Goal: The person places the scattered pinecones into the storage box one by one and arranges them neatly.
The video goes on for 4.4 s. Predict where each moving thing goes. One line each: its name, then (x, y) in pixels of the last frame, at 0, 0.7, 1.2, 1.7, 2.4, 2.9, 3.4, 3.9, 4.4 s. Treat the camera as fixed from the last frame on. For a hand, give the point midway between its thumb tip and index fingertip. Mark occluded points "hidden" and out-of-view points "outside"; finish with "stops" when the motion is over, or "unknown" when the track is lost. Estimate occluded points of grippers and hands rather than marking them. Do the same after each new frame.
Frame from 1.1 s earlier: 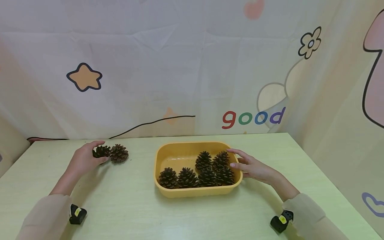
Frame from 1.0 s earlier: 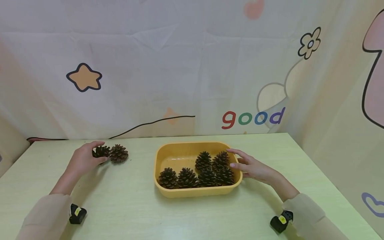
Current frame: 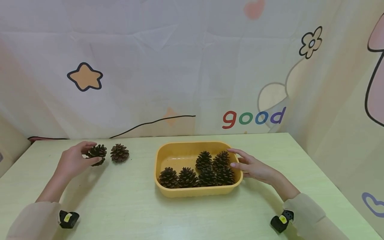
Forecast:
dark brown pinecone: (97, 155) (107, 156) (127, 155) (147, 153) (174, 153) (183, 152) (185, 155) (186, 159) (189, 161)
left hand: (108, 148) (117, 149) (134, 150) (153, 149) (178, 148) (188, 148) (190, 150) (191, 154) (193, 155)

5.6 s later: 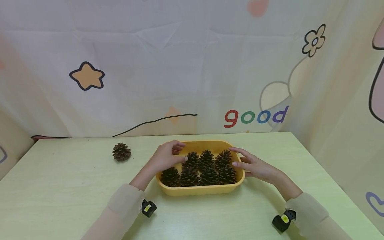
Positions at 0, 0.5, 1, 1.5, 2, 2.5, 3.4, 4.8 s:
brown pinecone: (122, 152) (122, 152) (122, 152) (122, 152) (122, 152) (122, 152) (122, 152) (130, 148)
left hand: (189, 150) (178, 146) (161, 141) (143, 139) (132, 137) (129, 139) (131, 145) (139, 141)

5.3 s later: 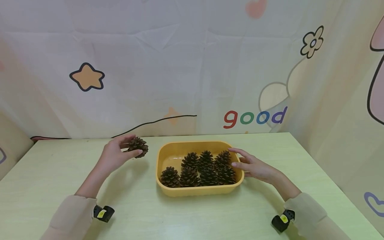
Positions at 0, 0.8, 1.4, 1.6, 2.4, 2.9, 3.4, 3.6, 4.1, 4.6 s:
brown pinecone: (138, 147) (154, 148) (164, 148) (167, 149) (171, 155) (172, 157) (173, 159) (174, 161) stops
left hand: (144, 141) (160, 143) (170, 143) (172, 144) (177, 150) (180, 152) (180, 155) (181, 157) (181, 156) (179, 154)

